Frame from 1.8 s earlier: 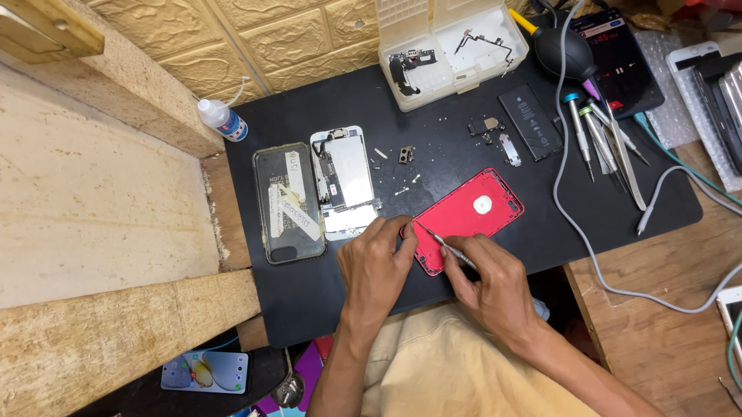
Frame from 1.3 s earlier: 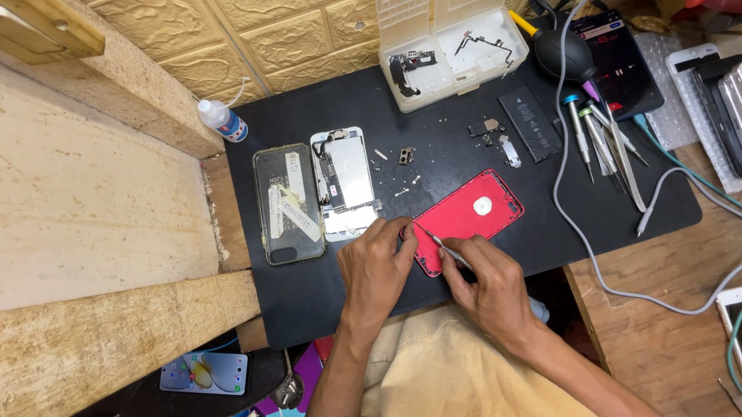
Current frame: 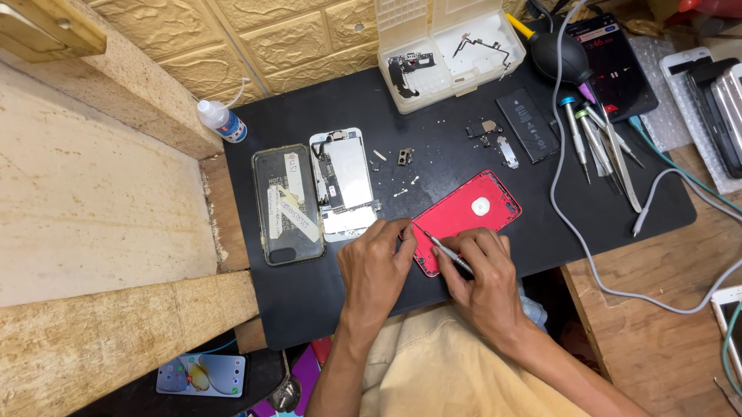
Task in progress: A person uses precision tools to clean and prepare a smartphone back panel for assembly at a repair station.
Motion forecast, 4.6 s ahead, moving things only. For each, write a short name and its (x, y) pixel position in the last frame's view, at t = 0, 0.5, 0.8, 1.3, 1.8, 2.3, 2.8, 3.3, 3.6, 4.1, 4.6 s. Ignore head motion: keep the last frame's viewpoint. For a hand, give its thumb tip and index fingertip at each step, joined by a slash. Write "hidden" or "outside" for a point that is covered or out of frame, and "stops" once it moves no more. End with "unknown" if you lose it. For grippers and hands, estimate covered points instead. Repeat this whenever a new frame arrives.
silver precision screwdriver with red cap: (453, 255) (454, 254) (456, 252) (454, 254) (453, 254) (453, 255) (479, 240) (473, 174) (443, 170) (430, 174) (431, 179)
left hand: (406, 228)/(410, 223) (405, 230)/(411, 224) (406, 231)/(410, 226) (405, 231)/(410, 225) (404, 230)/(409, 225) (404, 231)/(410, 225) (414, 230)/(405, 218) (451, 264)/(424, 230) (445, 264)/(422, 232) stops
right hand: (435, 248)/(440, 248) (431, 247)/(445, 238) (437, 246)/(448, 248) (432, 248)/(447, 249) (432, 246)/(445, 248) (431, 249)/(444, 247) (466, 241)/(468, 234) (456, 188)/(451, 185) (436, 182)/(427, 180) (426, 180)/(434, 183) (428, 185)/(428, 174)

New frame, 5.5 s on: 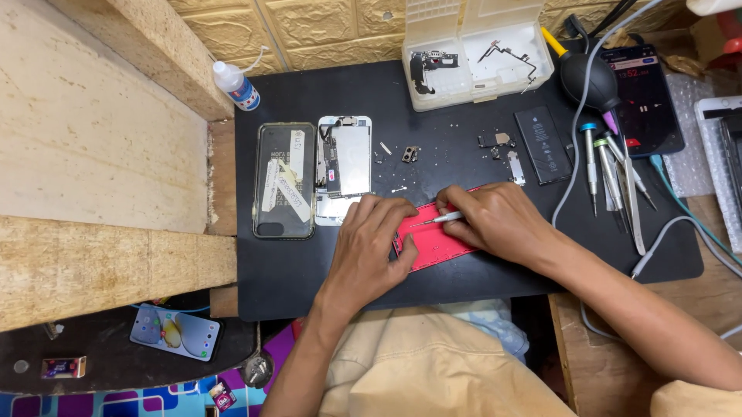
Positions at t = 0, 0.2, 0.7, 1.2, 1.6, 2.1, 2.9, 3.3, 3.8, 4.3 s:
silver precision screwdriver with red cap: (457, 215) (460, 217) (448, 216) (455, 215) (470, 197) (451, 203) (487, 170) (508, 166) (528, 149) (494, 120)
left hand: (410, 235)/(420, 214) (406, 226)/(417, 211) (418, 213)/(420, 201) (425, 205)/(421, 199) (423, 206)/(419, 201) (420, 210)/(418, 202) (423, 203)/(418, 198) (421, 199)/(416, 202) stops
right hand: (442, 220)/(450, 208) (448, 223)/(451, 209) (439, 220)/(445, 207) (445, 215)/(444, 203) (456, 204)/(447, 195) (440, 210)/(436, 202) (464, 182)/(460, 163) (511, 175)/(498, 169) (501, 155)/(493, 145) (479, 131)/(474, 139)

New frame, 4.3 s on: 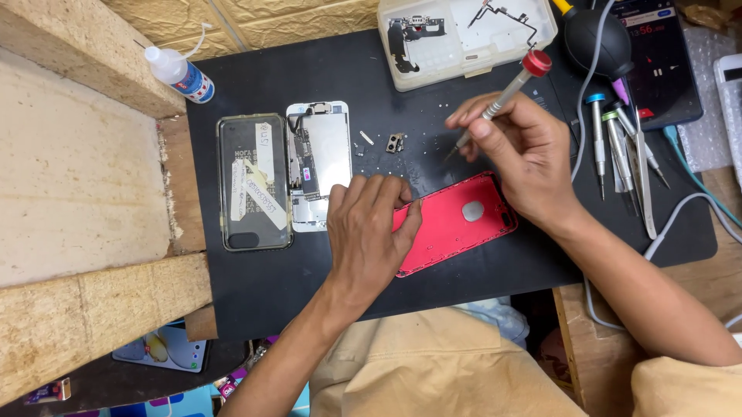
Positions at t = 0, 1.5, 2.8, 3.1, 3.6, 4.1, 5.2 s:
silver precision screwdriver with red cap: (494, 107) (456, 117) (456, 117) (457, 115) (472, 110) (531, 180) (468, 258)
right hand: (476, 121)/(470, 129) (435, 142)/(481, 69) (435, 136)/(477, 70) (435, 133)/(477, 68) (453, 120)/(495, 68) (519, 189)/(545, 173) (465, 255)/(465, 258)

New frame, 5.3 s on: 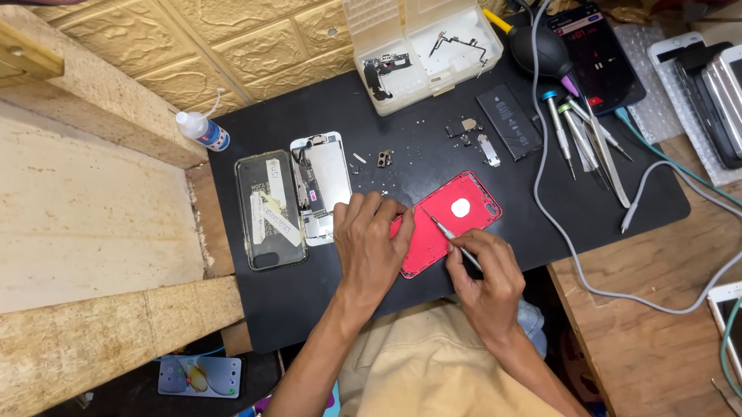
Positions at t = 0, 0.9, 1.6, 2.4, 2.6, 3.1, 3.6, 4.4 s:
right hand: (456, 245)/(455, 245) (451, 243)/(450, 244) (451, 243)/(449, 240) (447, 240)/(446, 241) (442, 236)/(445, 235) stops

